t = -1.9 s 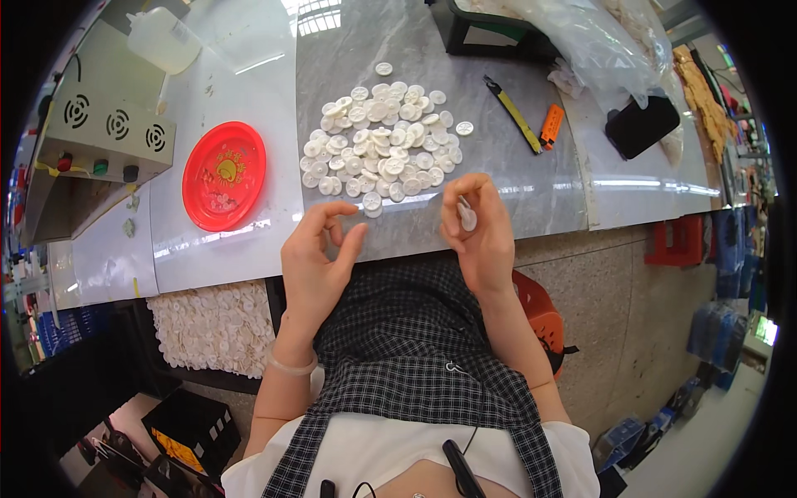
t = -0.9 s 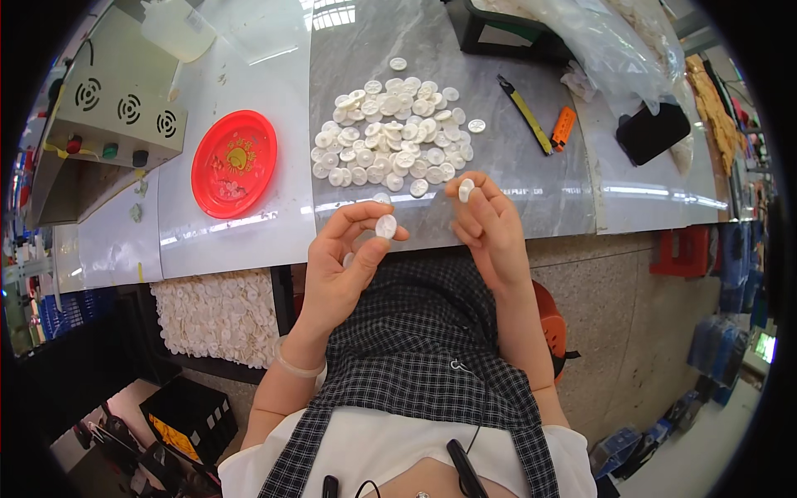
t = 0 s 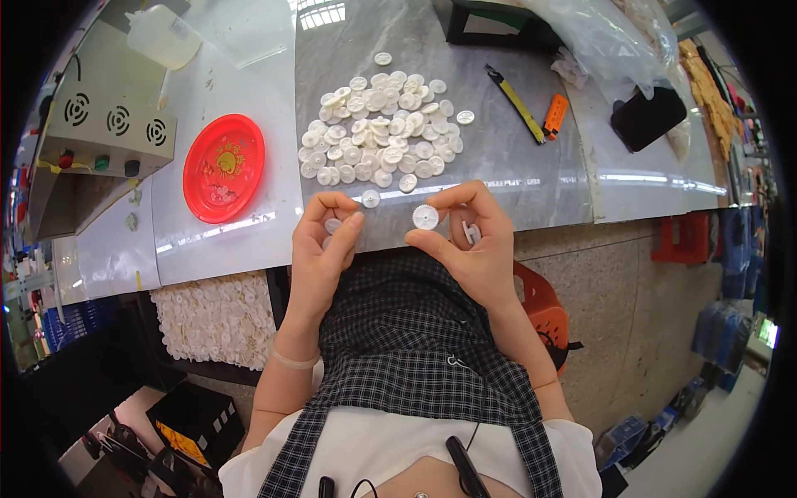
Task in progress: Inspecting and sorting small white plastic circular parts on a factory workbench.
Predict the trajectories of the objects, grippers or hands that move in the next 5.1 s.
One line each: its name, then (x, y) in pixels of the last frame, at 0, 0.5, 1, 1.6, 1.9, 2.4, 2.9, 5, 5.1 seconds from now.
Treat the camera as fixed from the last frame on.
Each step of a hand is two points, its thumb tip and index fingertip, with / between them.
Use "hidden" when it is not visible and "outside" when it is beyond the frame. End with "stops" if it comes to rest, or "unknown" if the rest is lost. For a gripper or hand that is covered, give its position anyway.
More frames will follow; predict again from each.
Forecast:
handful of white plastic discs: (472, 233) hidden hidden (463, 226) (455, 209) (457, 220) (464, 219) (440, 215) (440, 215)
handful of white plastic discs: (331, 233) hidden hidden (338, 258) (342, 264) (327, 227) (348, 214) (334, 238) (336, 238)
white plastic disc: (426, 217) (466, 194) hidden hidden hidden hidden hidden hidden hidden
white plastic disc: (370, 198) (373, 198) (331, 205) (338, 214) (346, 219) (328, 216) hidden hidden hidden
white plastic disc: (407, 183) (407, 183) (410, 181) (432, 188) (428, 201) (427, 217) (461, 197) hidden hidden
left hand: (356, 221)/(355, 210) (367, 208)/(363, 200) (324, 205)/(345, 202) (331, 213)/(348, 214) (337, 219)/(353, 220) (318, 190)/(338, 201) (383, 199)/(376, 182) (336, 188)/(358, 202) (336, 187)/(360, 196)
right hand: (410, 239)/(432, 207) (461, 200)/(462, 175) (405, 197)/(412, 176) (446, 181)/(432, 181) (427, 209)/(428, 191) (419, 240)/(428, 206) (464, 206)/(455, 189) (403, 212)/(413, 184) (403, 212)/(412, 185)

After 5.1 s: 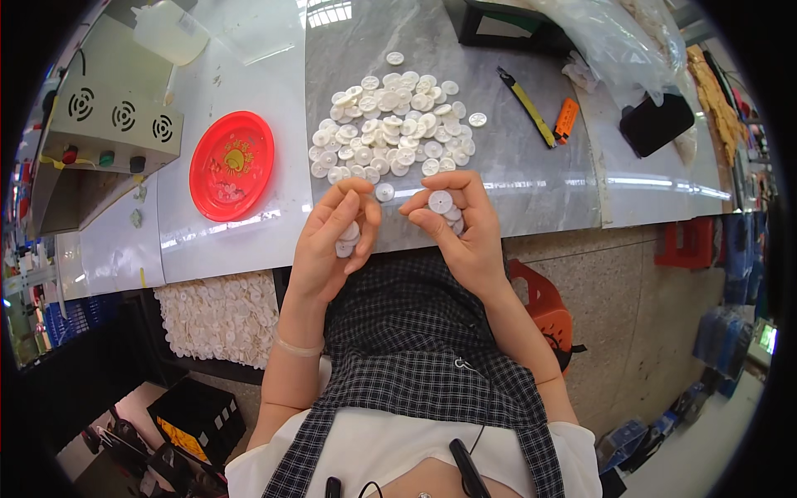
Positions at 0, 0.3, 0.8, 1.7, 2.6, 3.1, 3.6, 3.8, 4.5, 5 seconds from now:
handful of white plastic discs: (453, 218) (471, 221) (468, 188) (477, 221) (460, 218) (476, 214) (470, 214) (467, 214) (459, 215) (451, 228)
handful of white plastic discs: (347, 239) hidden hidden (357, 266) (328, 205) (326, 209) (324, 213) (323, 215) (360, 238) (356, 238)
white plastic disc: (385, 192) (386, 192) (381, 200) (374, 217) hidden hidden hidden hidden hidden hidden
white plastic disc: (431, 167) (431, 167) (433, 168) (458, 176) (433, 202) (476, 182) hidden hidden hidden hidden
white plastic disc: hidden hidden hidden hidden hidden (367, 177) (361, 185) (355, 193) (390, 228) (382, 227)
white plastic disc: hidden hidden hidden hidden hidden hidden hidden (414, 165) (443, 190) (441, 197)
left hand: (348, 186)/(372, 196) (382, 200)/(377, 192) (374, 201)/(386, 202) (365, 215)/(378, 220) (360, 193)/(350, 178) (373, 197)/(356, 182) (372, 196)/(359, 177) (355, 197)/(365, 187) (409, 242)/(388, 218) (398, 241)/(378, 214)
right hand: (415, 214)/(426, 186) (462, 189)/(453, 187) (438, 173)/(442, 159) (472, 174)/(458, 173) (420, 218)/(439, 191) (457, 195)/(470, 171) (409, 175)/(409, 147) (413, 174)/(421, 158) (460, 176)/(448, 187) (463, 182)/(418, 187)

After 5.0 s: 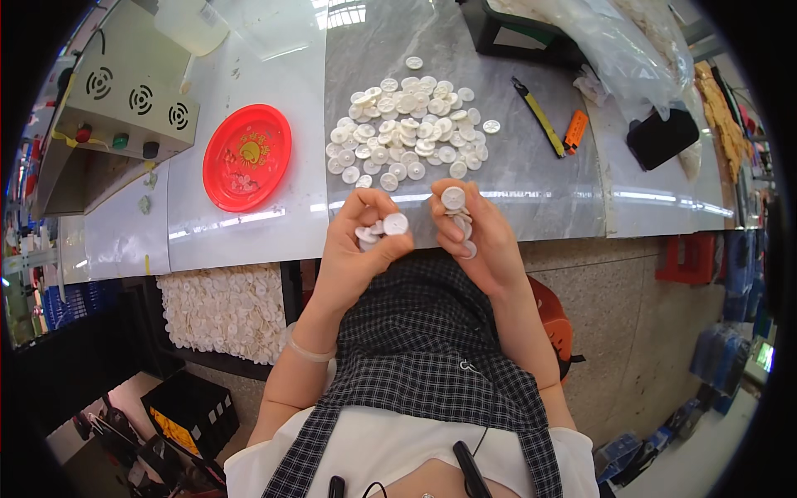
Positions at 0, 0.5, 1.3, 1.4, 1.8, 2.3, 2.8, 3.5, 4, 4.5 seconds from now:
handful of white plastic discs: (462, 229) (461, 226) hidden hidden hidden hidden hidden (444, 212) (479, 213) (464, 195)
handful of white plastic discs: (369, 234) (337, 227) (338, 200) (340, 200) (332, 221) (337, 209) (350, 227) (351, 238) (348, 205) (358, 203)
white plastic disc: (395, 224) (336, 207) hidden hidden hidden hidden hidden hidden hidden hidden
white plastic disc: (364, 182) (364, 182) (369, 180) (369, 181) (351, 173) (369, 196) (374, 217) (380, 234) hidden hidden
white plastic disc: (389, 182) (389, 182) (382, 190) (385, 191) (412, 194) (409, 198) (405, 197) (411, 196) (478, 187) hidden
left hand: (410, 239)/(392, 212) (329, 188)/(339, 196) (367, 191)/(362, 172) (368, 190)/(365, 176) (333, 178)/(353, 166) (363, 197)/(360, 194) (381, 225)/(378, 205) (402, 257)/(375, 233) (377, 178)/(379, 181) (407, 180)/(391, 179)
right hand: (475, 184)/(432, 187) (475, 180)/(441, 193) (392, 200)/(394, 188) (397, 199)/(398, 188) (429, 194)/(421, 178) (408, 211)/(414, 184) (408, 212)/(413, 185) (412, 210)/(417, 183) (494, 187)/(459, 180) (426, 181)/(433, 173)

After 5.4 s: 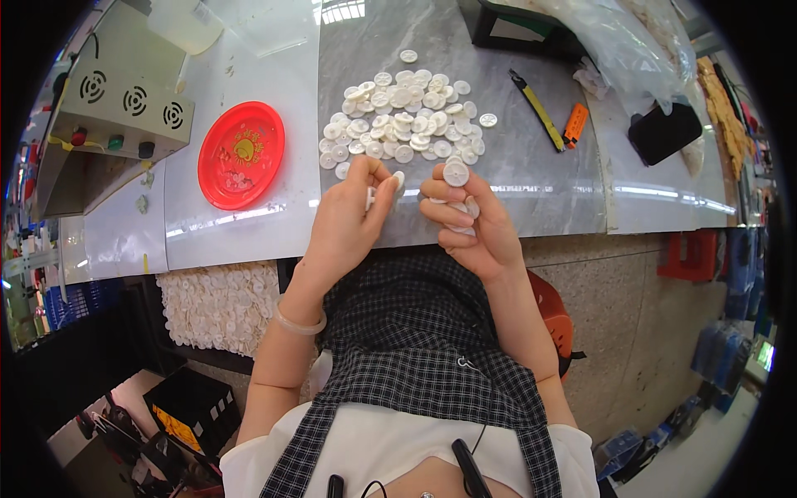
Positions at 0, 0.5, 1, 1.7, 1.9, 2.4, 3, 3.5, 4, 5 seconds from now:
pile of white plastic discs: (402, 118) (402, 118) (402, 118) (402, 118) (402, 118) (402, 118) (407, 123) (410, 130) (412, 140) (406, 140)
handful of white plastic discs: (462, 215) (457, 220) (456, 223) (446, 225) (323, 268) hidden hidden hidden hidden hidden
handful of white plastic discs: (370, 197) (360, 239) (362, 243) (322, 245) (224, 275) hidden hidden hidden hidden hidden
white plastic disc: (398, 181) (374, 199) (375, 206) (330, 206) (219, 248) hidden hidden hidden hidden hidden
white plastic disc: (456, 174) (449, 180) (449, 202) hidden hidden hidden hidden hidden hidden hidden
white plastic disc: hidden hidden hidden hidden hidden hidden hidden hidden (458, 87) (463, 161)
left hand: (390, 183)/(378, 181) (365, 192)/(379, 210) (361, 193)/(375, 216) (319, 198)/(334, 218) (209, 247)/(227, 245) (225, 308)/(214, 292) (402, 177)/(347, 110) (410, 207)/(359, 141) (394, 170)/(340, 116) (426, 248)/(419, 235)
right hand: (463, 169)/(453, 181) (454, 174)/(452, 191) (458, 170)/(442, 196) (437, 172)/(425, 196) (298, 223)/(292, 254) (245, 311)/(254, 307) (400, 72)/(395, 57) (444, 110)/(440, 80) (476, 99)/(476, 95) (476, 159)/(451, 162)

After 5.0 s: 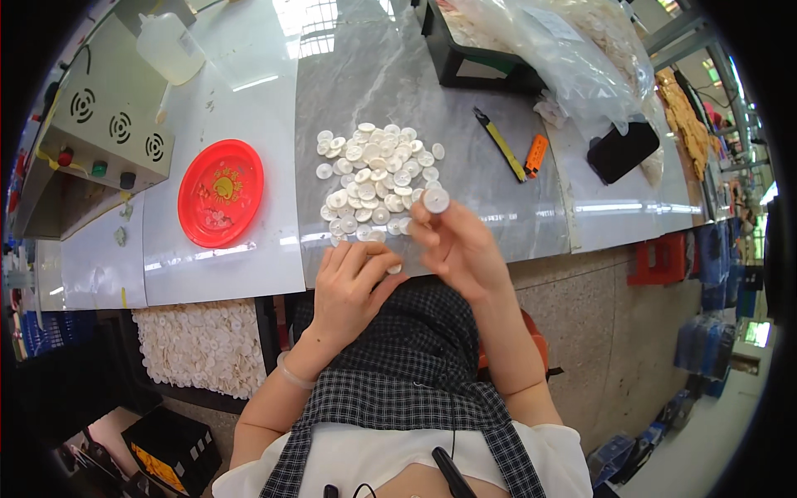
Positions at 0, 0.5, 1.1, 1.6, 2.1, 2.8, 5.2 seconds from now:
white plastic disc: (435, 199) (425, 231) (446, 234) hidden hidden hidden hidden
white plastic disc: (394, 268) (378, 274) (386, 294) (352, 266) (346, 277) (337, 291) hidden
white plastic disc: hidden hidden (408, 225) (398, 225) (420, 236) (416, 241) hidden
white plastic disc: hidden hidden (371, 247) (371, 247) (372, 248) (363, 266) hidden
left hand: (401, 282)/(394, 270) (376, 281)/(358, 237) (389, 310)/(349, 253) (340, 268)/(343, 241) (381, 260)/(367, 242) (367, 275)/(358, 250) (328, 245)/(340, 271)
right hand: (446, 197)/(423, 201) (434, 226)/(409, 240) (463, 211)/(439, 222) (414, 226)/(419, 220) (427, 233)/(409, 240) (425, 234)/(411, 244) (396, 271)/(398, 239)

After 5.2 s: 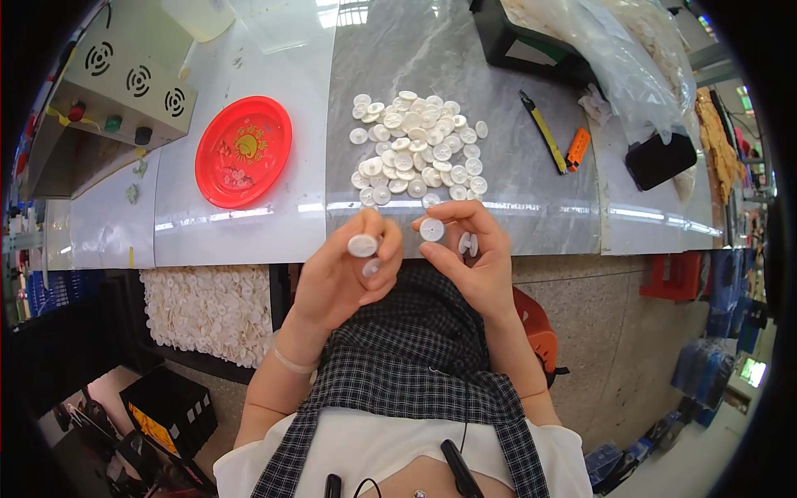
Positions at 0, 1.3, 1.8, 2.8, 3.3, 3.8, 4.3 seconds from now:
white plastic disc: (369, 197) (368, 210) (373, 209) (352, 216) (353, 214) hidden hidden
white plastic disc: (431, 229) (473, 210) hidden hidden hidden hidden hidden
white plastic disc: (417, 188) (417, 188) (415, 189) (440, 194) (449, 199) (453, 211) (448, 229)
left hand: (358, 215)/(368, 245) (373, 225)/(361, 204) (374, 220)/(361, 214) (341, 208)/(355, 226) (343, 210)/(363, 220) (324, 201)/(334, 227) (382, 218)/(373, 202)
right hand: (425, 250)/(432, 217) (455, 228)/(469, 199) (417, 198)/(426, 192) (448, 193)/(437, 192) (459, 194)/(447, 206) (455, 206)/(448, 217) (465, 209)/(451, 220)

